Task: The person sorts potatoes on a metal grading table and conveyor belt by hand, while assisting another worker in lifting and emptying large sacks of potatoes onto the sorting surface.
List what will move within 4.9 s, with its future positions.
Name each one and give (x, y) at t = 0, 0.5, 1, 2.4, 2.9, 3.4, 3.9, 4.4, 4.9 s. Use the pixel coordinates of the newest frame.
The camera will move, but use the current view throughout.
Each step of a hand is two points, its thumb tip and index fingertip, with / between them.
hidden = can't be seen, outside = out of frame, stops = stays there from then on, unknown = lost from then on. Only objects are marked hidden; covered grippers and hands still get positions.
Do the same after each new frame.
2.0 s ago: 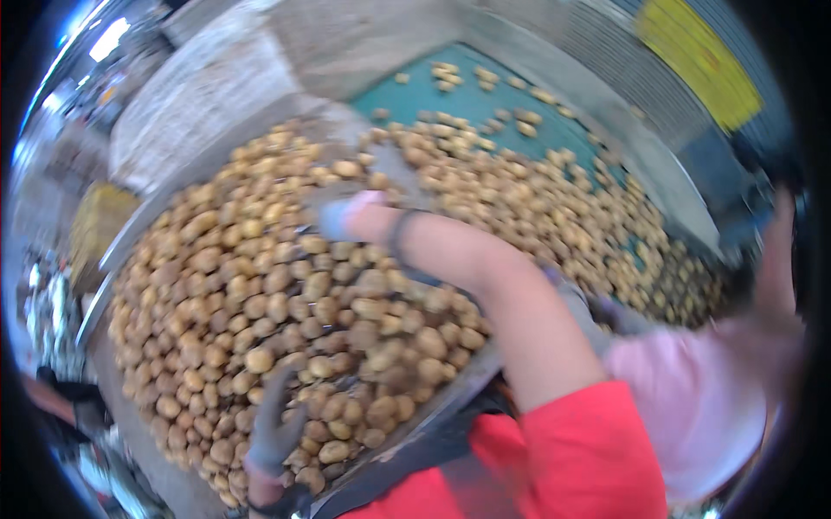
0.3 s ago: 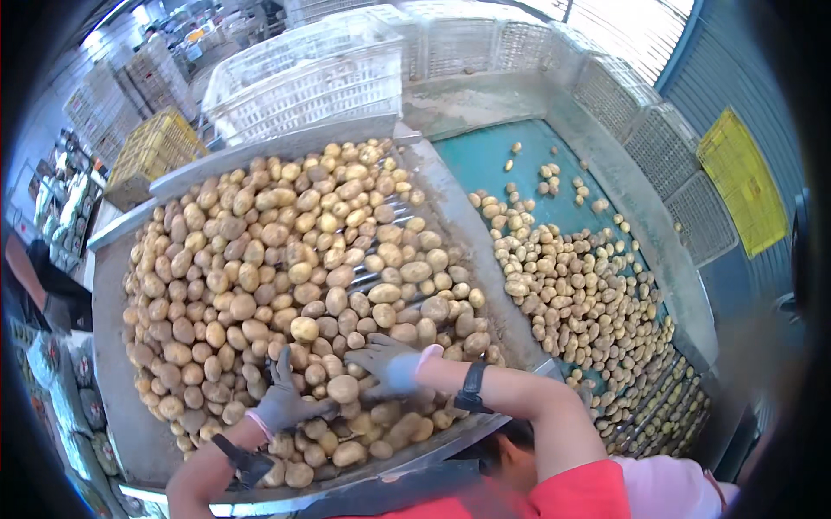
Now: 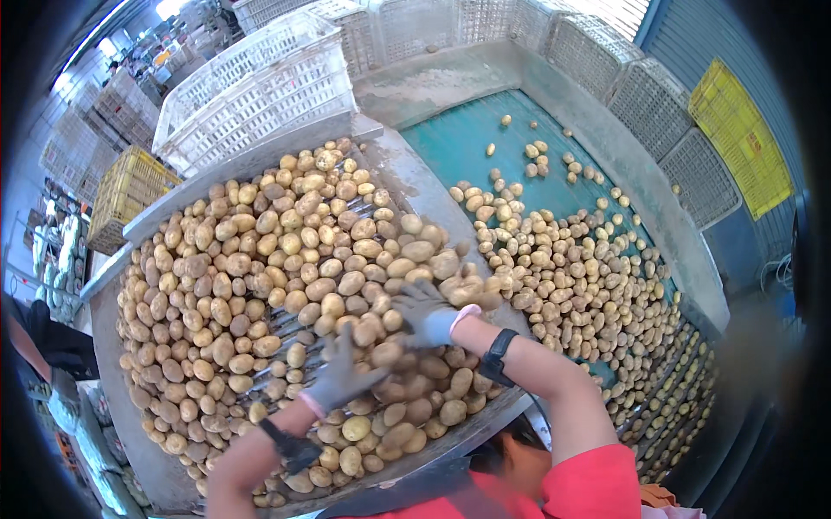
pile of potatoes: (299, 318) (267, 332) (267, 334) (322, 289) (307, 275) (269, 302) (267, 290) (281, 273) (312, 241)
left hand: (383, 377)/(341, 324) (207, 411)/(187, 383) (185, 459)/(171, 439) (366, 239)/(348, 200) (287, 391)/(244, 349) (338, 433)/(291, 391) (232, 407)/(211, 394) (242, 332)/(213, 320) (321, 241)/(307, 205)
right hand: (396, 342)/(392, 304) (430, 291)/(436, 258) (279, 430)/(271, 408) (396, 261)/(402, 247) (375, 352)/(363, 337) (372, 291)/(367, 257) (325, 311)/(315, 303) (304, 377)/(297, 374) (330, 236)/(327, 214)

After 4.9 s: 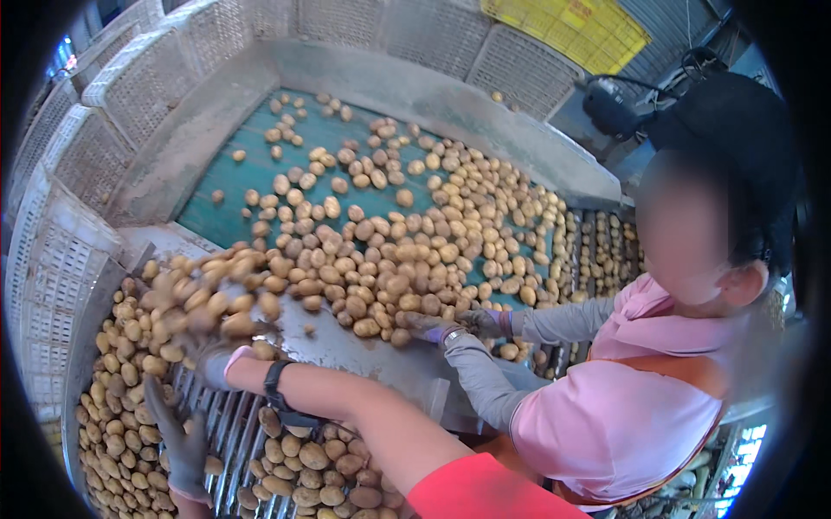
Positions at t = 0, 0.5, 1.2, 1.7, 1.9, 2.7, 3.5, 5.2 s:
red tie string: hidden hidden outside outside outside outside (284, 500) hidden
pile of potatoes: (195, 376) (184, 441) (170, 415) stops
left hand: (191, 412)/(150, 377) outside outside outside outside outside outside outside
right hand: (204, 374)/(189, 346) (246, 440)/(223, 423) (282, 507)/(265, 493) (253, 516)/(255, 513) (255, 506)/(258, 507) outside (285, 487)/(292, 469) unknown

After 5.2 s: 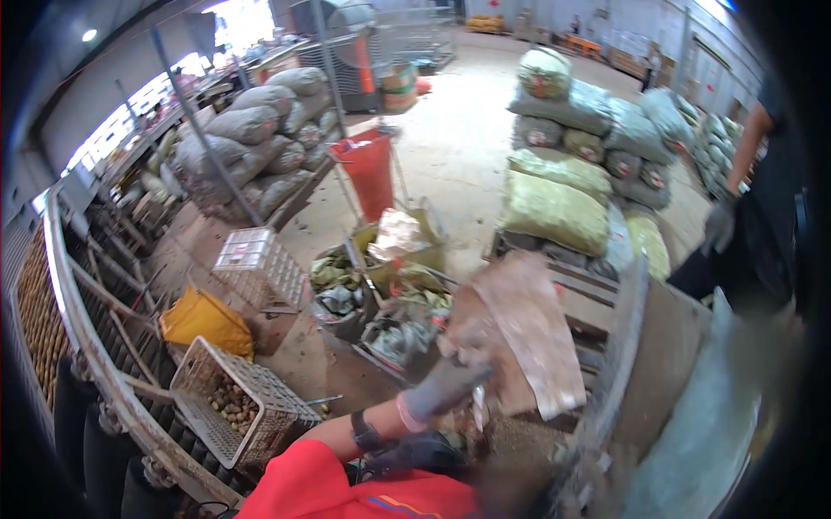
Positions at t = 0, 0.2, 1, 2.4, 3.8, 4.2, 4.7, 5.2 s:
brown paper sheet: (514, 332) (399, 231) (391, 255) hidden hidden hidden hidden hidden
left hand: (486, 371)/(490, 360) (384, 262)/(377, 245) (396, 271)/(396, 273) outside outside outside stops
right hand: (573, 487)/(593, 457) (593, 459)/(634, 428) (587, 487)/(611, 483) outside unknown

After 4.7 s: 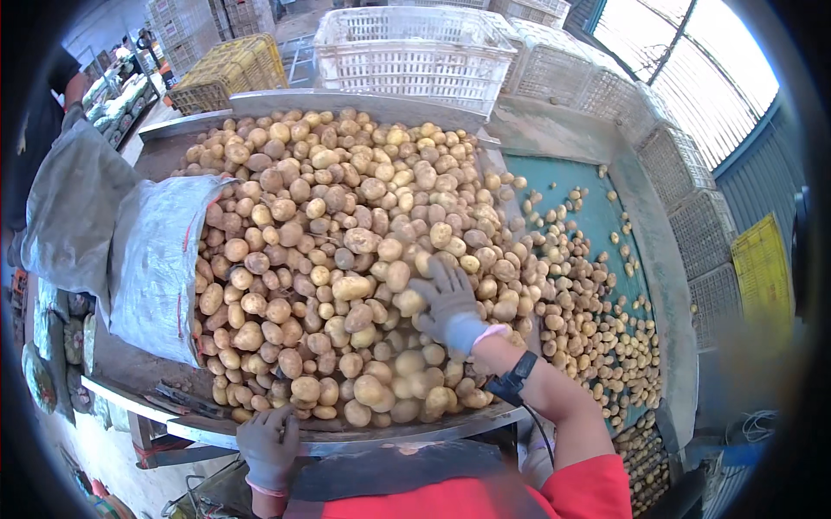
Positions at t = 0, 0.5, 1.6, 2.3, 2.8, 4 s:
pale blue-grey woven sack: (123, 247) (123, 247) (123, 247) (123, 247) (123, 247) (169, 395)
pile of potatoes: (364, 259) (355, 260) (309, 246) (319, 282) (340, 262) (337, 188)
left hand: (291, 420)/(289, 412) (294, 416)/(290, 407) (290, 411)/(285, 401) (247, 430)/(225, 406) (122, 331)/(66, 300) (283, 455)/(281, 440)
right hand: (419, 315)/(415, 279) (538, 309)/(553, 289) (509, 249)/(512, 227) (392, 281)/(393, 233) (431, 351)/(444, 316) (216, 279)/(201, 233)

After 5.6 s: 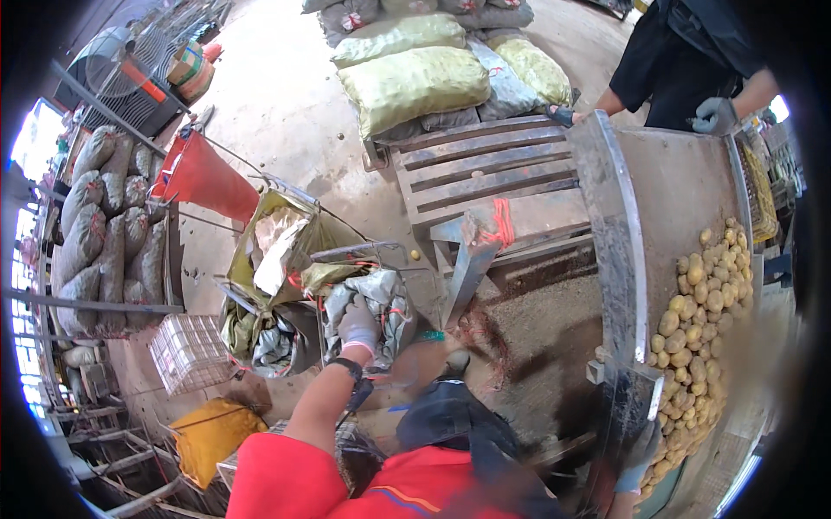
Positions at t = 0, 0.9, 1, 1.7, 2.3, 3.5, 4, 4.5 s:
pile of potatoes: (701, 331) (701, 331) (701, 331) (654, 346) stops
left hand: (373, 314)/(359, 299) (367, 281)/(364, 275) (366, 278)/(363, 271) (561, 322)/(558, 270) (677, 364)/(711, 321) (665, 455)/(692, 438) (723, 343)/(739, 321) (669, 300)/(677, 251)
right hand: (639, 428)/(653, 415) (628, 436)/(628, 433) (629, 429)/(631, 424) (649, 423)/(654, 409) (629, 475)/(646, 466) (682, 459)/(698, 458) (651, 480)/(666, 472) (640, 485)/(652, 477)

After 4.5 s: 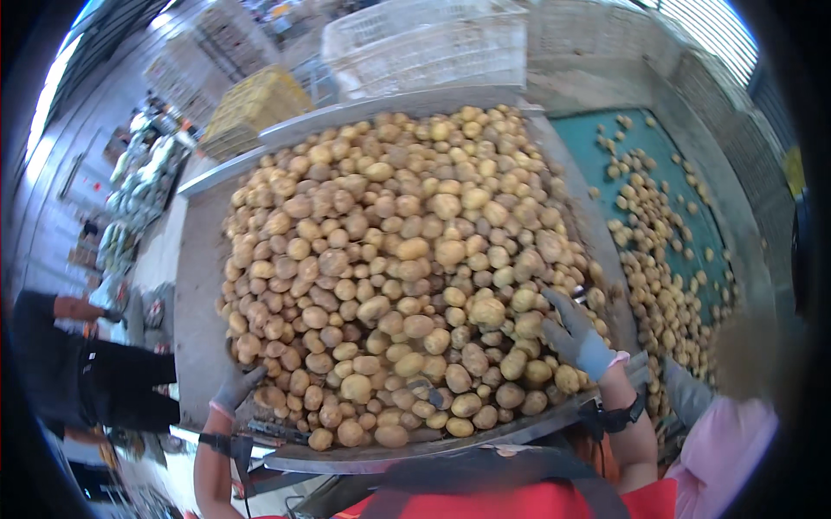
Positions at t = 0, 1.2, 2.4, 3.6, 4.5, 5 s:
pile of potatoes: (403, 272) (455, 264) (424, 257) (372, 241) (361, 248) (340, 253)
left hand: (266, 369)/(242, 338) (422, 351)/(417, 323) (356, 384)/(335, 344) (584, 366)/(592, 312) (456, 378)/(458, 365) (452, 393)/(453, 375)
right hand: (550, 327)/(551, 294) (590, 364)/(605, 349) (486, 324)/(480, 295) (603, 281)/(591, 272) (507, 317)/(481, 315) (505, 382)/(492, 377)

